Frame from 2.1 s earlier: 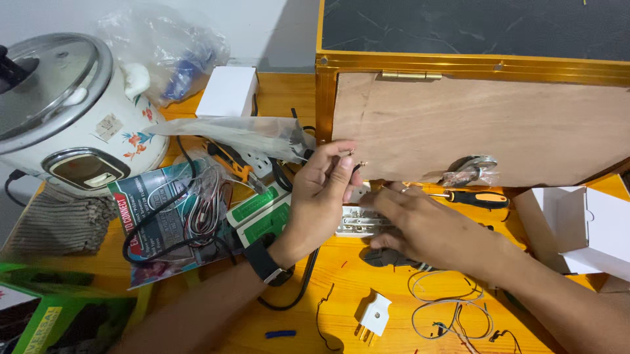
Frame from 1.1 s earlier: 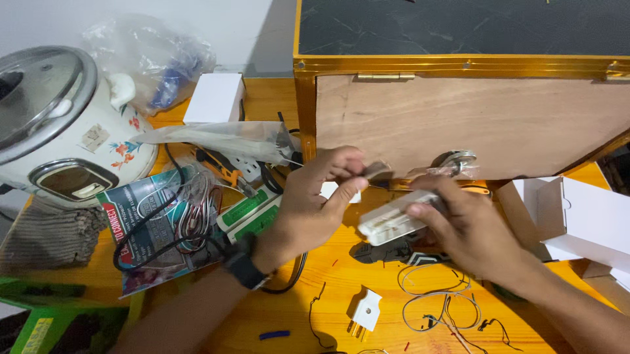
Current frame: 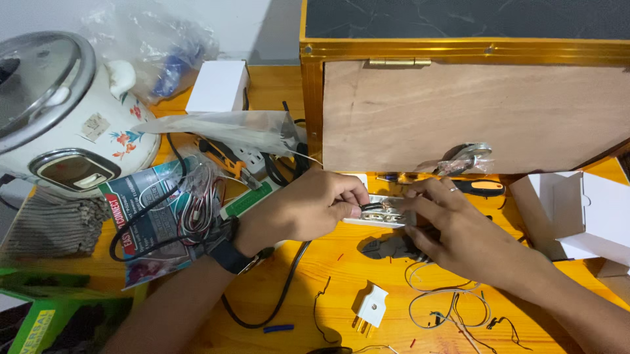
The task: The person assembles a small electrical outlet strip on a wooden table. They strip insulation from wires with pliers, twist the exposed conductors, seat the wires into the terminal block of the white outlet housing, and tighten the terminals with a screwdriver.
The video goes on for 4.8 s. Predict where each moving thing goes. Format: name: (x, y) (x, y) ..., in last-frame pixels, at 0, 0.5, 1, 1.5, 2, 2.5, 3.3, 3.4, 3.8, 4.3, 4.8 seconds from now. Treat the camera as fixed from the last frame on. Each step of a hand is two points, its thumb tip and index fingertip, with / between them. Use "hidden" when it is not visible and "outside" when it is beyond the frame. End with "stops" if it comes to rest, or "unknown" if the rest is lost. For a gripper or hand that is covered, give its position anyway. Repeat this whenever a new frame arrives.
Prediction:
black power cable: (285, 285) (281, 282) (283, 294) (294, 292) (296, 293) (266, 287) (278, 283) (278, 285) (281, 288) (280, 287) (278, 294)
left hand: (359, 212)/(362, 204) (353, 212)/(356, 206) (353, 220)/(352, 208) (356, 222)/(353, 210) (357, 206)/(358, 195) (343, 199)/(350, 182) (351, 216)/(349, 213) (348, 217)/(346, 219) (343, 216)/(346, 216) (367, 229)/(369, 210) (367, 248)/(379, 228)
right hand: (408, 232)/(401, 208) (419, 239)/(402, 206) (401, 242)/(384, 226) (393, 245)/(383, 221) (389, 243)/(386, 231) (396, 249)/(384, 234) (391, 243)/(384, 224) (391, 240)/(385, 225) (391, 242)/(383, 225) (393, 244)/(387, 236) (396, 243)/(386, 232)

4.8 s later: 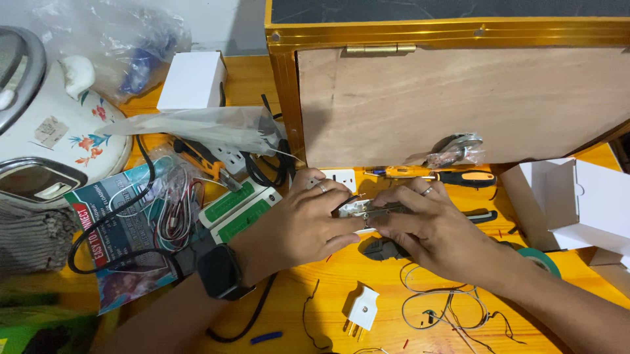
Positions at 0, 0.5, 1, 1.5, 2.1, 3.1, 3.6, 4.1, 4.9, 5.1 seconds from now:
black and orange screwdriver: (453, 178) (448, 177) (444, 177) (449, 191) (450, 181) (462, 158) (489, 135) (471, 141) (393, 182) (393, 184)
left hand: (354, 246)/(366, 224) (355, 242)/(363, 226) (353, 241)/(358, 226) stops
right hand: (384, 239)/(373, 228) (445, 202)/(437, 183) (473, 193)/(465, 177) (457, 207)/(448, 170) (467, 200)/(450, 170) (462, 172)/(470, 145) (494, 148)/(519, 90) (483, 151)/(509, 88) (409, 195)/(404, 149) (406, 201)/(404, 153)

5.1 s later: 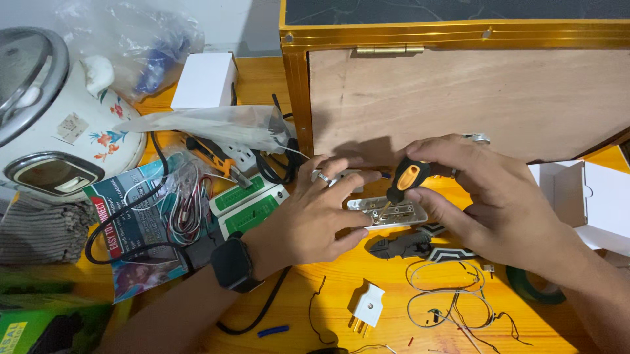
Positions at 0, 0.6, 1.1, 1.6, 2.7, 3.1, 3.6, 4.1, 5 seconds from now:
black and orange screwdriver: (404, 183) (398, 209) (407, 183) (403, 181) (404, 184) (403, 189) (405, 184) stops
right hand: (416, 200)/(416, 152) (395, 236)/(396, 182) (416, 199)/(422, 155) (429, 181)/(427, 168) (433, 184)/(430, 174) (417, 196)/(428, 181) (425, 187)/(432, 170) (429, 190)/(425, 173) (416, 202)/(424, 173)

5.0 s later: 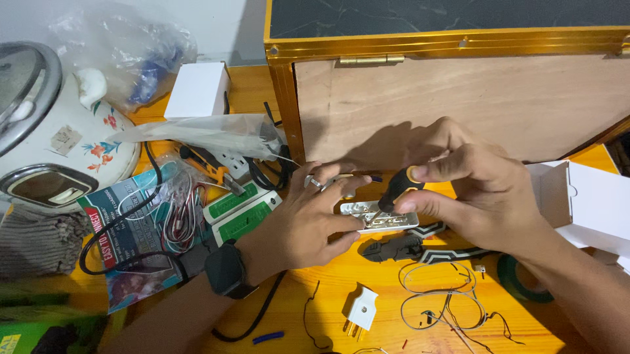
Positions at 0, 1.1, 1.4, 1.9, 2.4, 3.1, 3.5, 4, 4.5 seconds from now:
black power cable: (269, 300) (272, 301) (273, 298) (274, 299) (272, 301) (252, 322) stops
black and orange screwdriver: (396, 191) (390, 190) (393, 188) (405, 172) (402, 171) (397, 173) (396, 173) (403, 165) (401, 167)
left hand: (357, 240)/(359, 231) (358, 238)/(351, 234) (357, 238)/(351, 233) (362, 240)/(359, 231) (350, 211)/(344, 205) (348, 217)/(346, 210) (351, 219)/(350, 211) (352, 219)/(349, 208) (353, 219)/(356, 206)
right hand: (404, 205)/(410, 176) (391, 210)/(405, 177) (395, 208)/(409, 176) (403, 188)/(419, 159) (399, 188)/(417, 163) (392, 194)/(406, 161) (394, 199)/(406, 160) (406, 182)/(425, 145) (399, 186)/(421, 152)

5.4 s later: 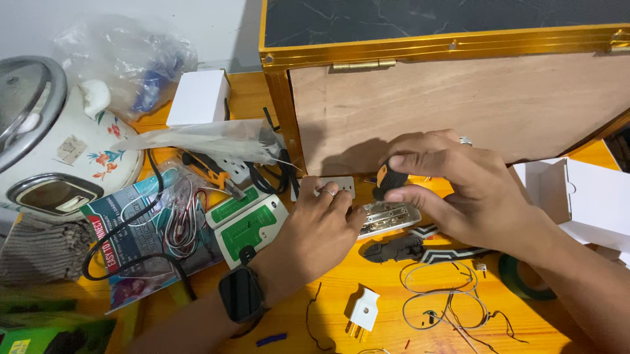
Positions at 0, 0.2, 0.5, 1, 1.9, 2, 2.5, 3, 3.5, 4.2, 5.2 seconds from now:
black power cable: (255, 324) (255, 324) (255, 323) (257, 323) (257, 320) (258, 319) (259, 318) (259, 317) (261, 316) (263, 311) (267, 309)
black and orange screwdriver: (387, 182) (385, 186) (384, 186) (394, 172) (390, 174) (389, 177) (391, 176) (395, 176) (386, 179) (399, 176) (393, 168)
left hand: (354, 222)/(354, 211) (354, 223)/(356, 211) (350, 223)/(350, 214) (350, 226)/(352, 217) (357, 244)/(351, 225) (356, 245)/(352, 225) (359, 246)/(352, 226) (359, 246)/(355, 226) (358, 245)/(352, 226) (355, 248)/(357, 225) (335, 231)/(336, 230)
right hand: (395, 203)/(396, 166) (394, 203)/(388, 169) (385, 203)/(385, 168) (412, 170)/(416, 159) (413, 176)/(415, 162) (403, 181)/(411, 169) (391, 183)/(404, 158) (402, 180)/(414, 160) (403, 192)/(418, 178) (394, 186)/(422, 164) (397, 183)/(405, 152)

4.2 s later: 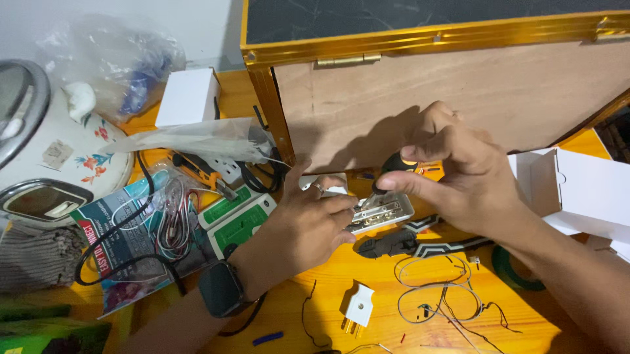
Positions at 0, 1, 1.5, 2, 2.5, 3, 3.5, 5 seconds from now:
black power cable: (257, 311) (260, 309) (255, 295) (255, 304) (260, 301) (254, 311) (251, 312) (256, 307)
black and orange screwdriver: (390, 172) (384, 163) (382, 167) (380, 168) (381, 167) (383, 164) (384, 162) (388, 158)
left hand: (349, 245)/(350, 222) (328, 229)/(329, 228) (328, 224)/(329, 219) (339, 229)/(346, 219) (340, 233)/(336, 231) (342, 226)/(329, 217) (354, 225)/(339, 202) (349, 224)/(341, 209)
right hand: (386, 182)/(412, 159) (388, 179)/(395, 148) (386, 187)/(388, 149) (384, 187)/(390, 156) (384, 187)/(387, 151) (385, 183)/(390, 147) (393, 178)/(411, 140) (376, 175)/(411, 139)

